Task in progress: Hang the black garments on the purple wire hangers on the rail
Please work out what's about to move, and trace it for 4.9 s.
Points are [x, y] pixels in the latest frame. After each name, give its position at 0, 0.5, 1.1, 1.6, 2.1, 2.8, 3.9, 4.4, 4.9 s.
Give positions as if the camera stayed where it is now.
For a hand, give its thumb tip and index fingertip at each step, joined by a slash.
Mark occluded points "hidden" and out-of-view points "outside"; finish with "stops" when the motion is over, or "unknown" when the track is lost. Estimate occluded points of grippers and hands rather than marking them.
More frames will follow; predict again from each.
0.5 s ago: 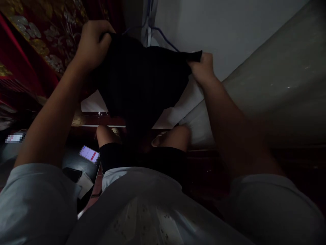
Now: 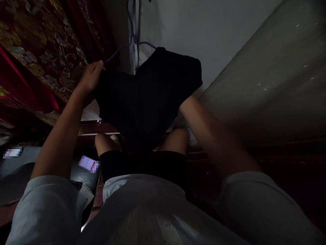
black garment: [148, 95] [148, 88] [117, 128] [121, 137] [133, 99] [138, 94] [130, 104] [130, 107] [158, 93]
purple wire hanger: [133, 51] [133, 42] [96, 91] [128, 100] [138, 44] [147, 58] stops
left hand: [101, 58]/[104, 71] [104, 56]/[101, 68] [109, 56]/[114, 66] [156, 86]/[156, 83] [118, 109]/[116, 107] [132, 131]/[127, 124] [122, 129]/[117, 126] [122, 130]/[112, 126] [147, 128]/[148, 131]

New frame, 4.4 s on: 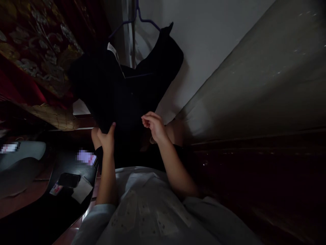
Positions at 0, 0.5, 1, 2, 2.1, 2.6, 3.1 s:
black garment: [125, 99] [154, 83] [143, 76] [140, 91] [149, 92] [137, 125] [132, 116]
left hand: [116, 124]/[107, 120] [143, 121]/[144, 124] [146, 94]/[147, 92] unknown
right hand: [142, 117]/[143, 120] [141, 99]/[143, 104] [143, 39]/[147, 54] [139, 113]/[142, 118] [148, 115]/[149, 119] [133, 123]/[130, 120] [135, 84]/[132, 72]

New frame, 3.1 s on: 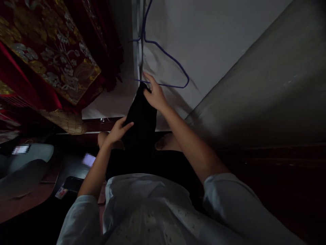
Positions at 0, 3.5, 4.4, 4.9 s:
black garment: [140, 121] [156, 83] [118, 130] [142, 88]
purple wire hanger: [150, 63] [150, 63] [103, 98] [139, 56]
left hand: [135, 123]/[137, 118] [122, 55]/[126, 41] [103, 104]/[101, 111] unknown
right hand: [143, 90]/[141, 80] [209, 60]/[205, 55] [156, 105]/[152, 91] [200, 15]/[186, 29]

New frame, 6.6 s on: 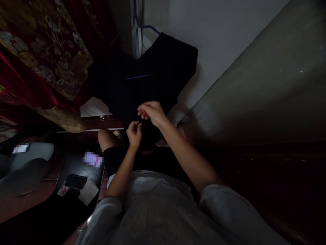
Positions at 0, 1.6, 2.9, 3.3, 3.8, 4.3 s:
black garment: [143, 82] [138, 87] [142, 106] stops
left hand: [140, 123]/[140, 123] [93, 108]/[104, 112] [124, 124]/[123, 125] [102, 105]/[102, 104] [108, 93]/[104, 93] [103, 94]/[100, 93]
right hand: [138, 104]/[138, 107] [148, 118]/[149, 121] [144, 64]/[149, 71] [153, 68]/[162, 74] stops

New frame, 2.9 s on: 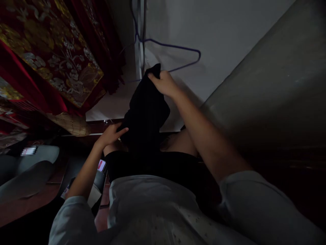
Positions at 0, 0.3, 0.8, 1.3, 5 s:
black garment: [145, 112] [142, 110] [145, 109] [145, 111] [129, 148]
purple wire hanger: [148, 58] [148, 58] [148, 58] [148, 58] [125, 101]
left hand: [128, 129]/[127, 130] [107, 111]/[107, 110] [113, 100]/[110, 100] [108, 101]/[105, 101] [146, 78]/[146, 72]
right hand: [147, 74]/[151, 80] [155, 77]/[164, 82] stops

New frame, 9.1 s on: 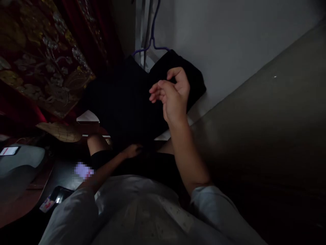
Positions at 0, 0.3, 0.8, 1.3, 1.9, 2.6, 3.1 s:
black garment: [140, 102] [143, 106] [145, 109] [141, 103] [146, 135] [143, 120] [142, 115]
right hand: [159, 78]/[168, 80] [151, 80]/[159, 81] [147, 85]/[150, 89] [136, 126]/[134, 119] [145, 132]/[144, 126] [157, 84]/[157, 75] [180, 86]/[184, 87]

